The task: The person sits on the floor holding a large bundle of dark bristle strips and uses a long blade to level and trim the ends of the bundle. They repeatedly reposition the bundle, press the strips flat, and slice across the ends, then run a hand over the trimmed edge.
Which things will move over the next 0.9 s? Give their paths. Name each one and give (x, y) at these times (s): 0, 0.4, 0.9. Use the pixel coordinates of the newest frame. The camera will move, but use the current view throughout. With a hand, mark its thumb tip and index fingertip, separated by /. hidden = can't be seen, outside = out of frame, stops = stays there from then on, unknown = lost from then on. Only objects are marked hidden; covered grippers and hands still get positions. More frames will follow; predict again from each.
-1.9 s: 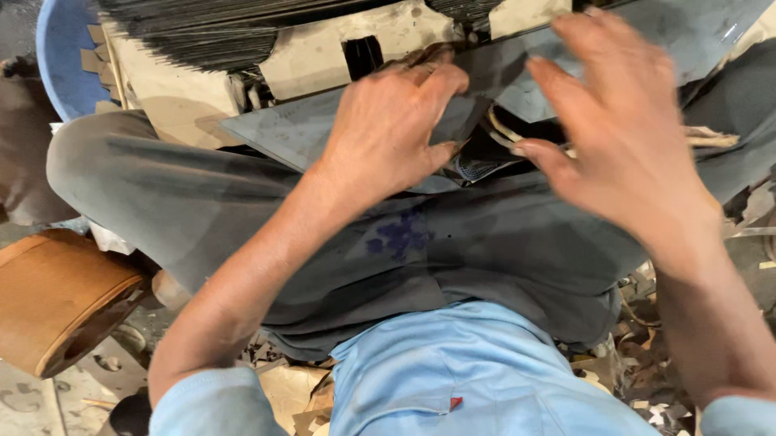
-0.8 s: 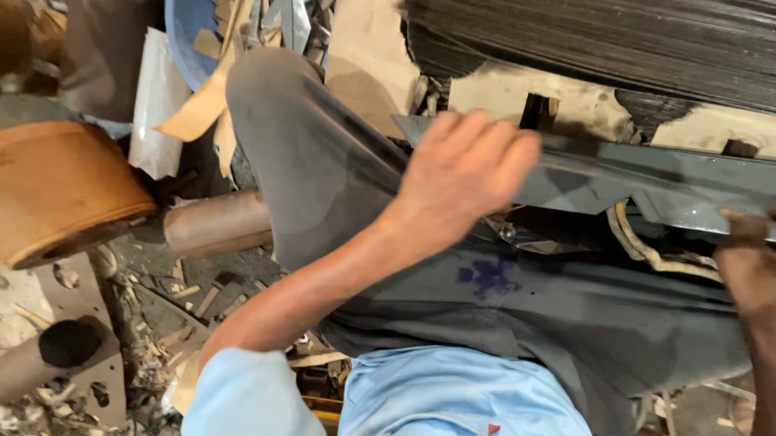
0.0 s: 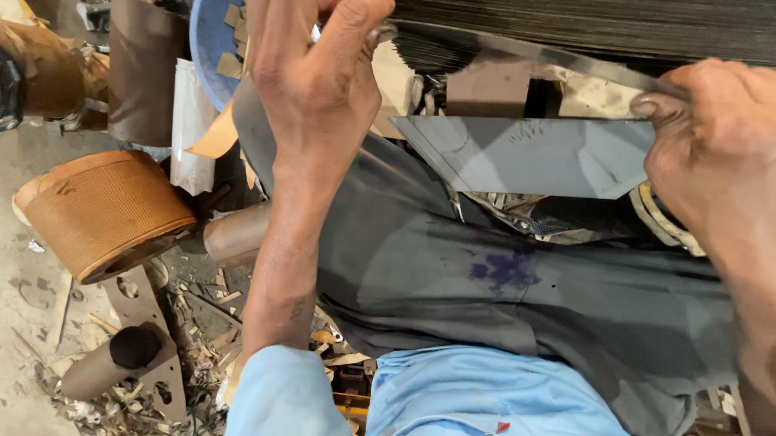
thin grey notched metal sheet: (558, 57) (554, 60) (539, 79)
right hand: (681, 127)/(683, 124) (706, 120)/(688, 101) (666, 142)/(654, 127)

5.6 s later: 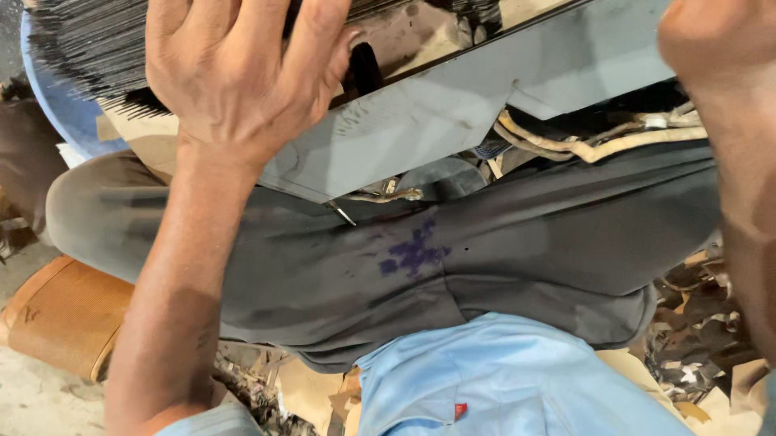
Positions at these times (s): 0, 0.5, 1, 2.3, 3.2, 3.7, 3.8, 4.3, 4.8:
thin grey notched metal sheet: (500, 82) (500, 82) (500, 82) (484, 110) (479, 81) (460, 107) (442, 122) (278, 69) (244, 89)
left hand: (300, 39)/outside (301, 2)/outside (412, 78)/(428, 31) (481, 155)/(465, 77) (333, 138)/(326, 94) (251, 193)/(243, 139) (238, 194)/(232, 153) (111, 126)/(85, 118) (54, 100)/(38, 108)

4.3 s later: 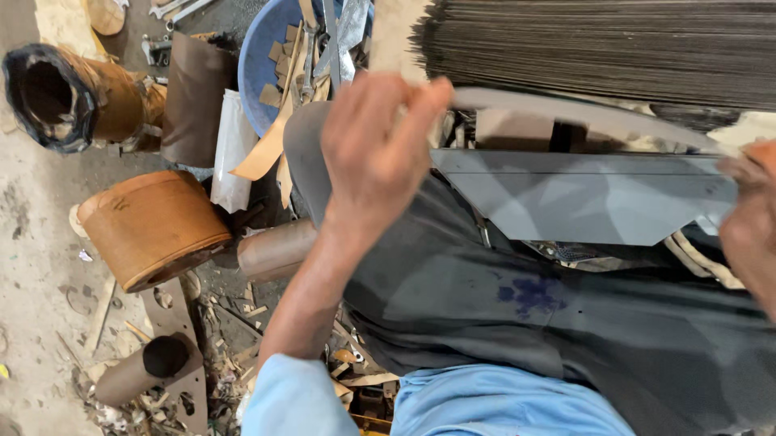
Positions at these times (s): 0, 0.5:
thin grey notched metal sheet: (606, 119) (559, 121)
left hand: (433, 104)/(439, 92) (389, 72)/(389, 73)
right hand: (707, 200)/(694, 169) (679, 185)/(658, 174)

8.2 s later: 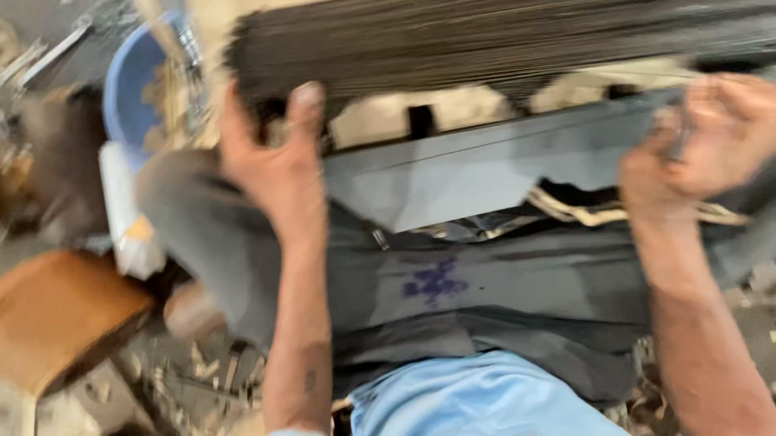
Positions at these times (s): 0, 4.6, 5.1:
left hand: (312, 94)/(245, 72) (273, 102)/(253, 64) (294, 86)/(249, 70)

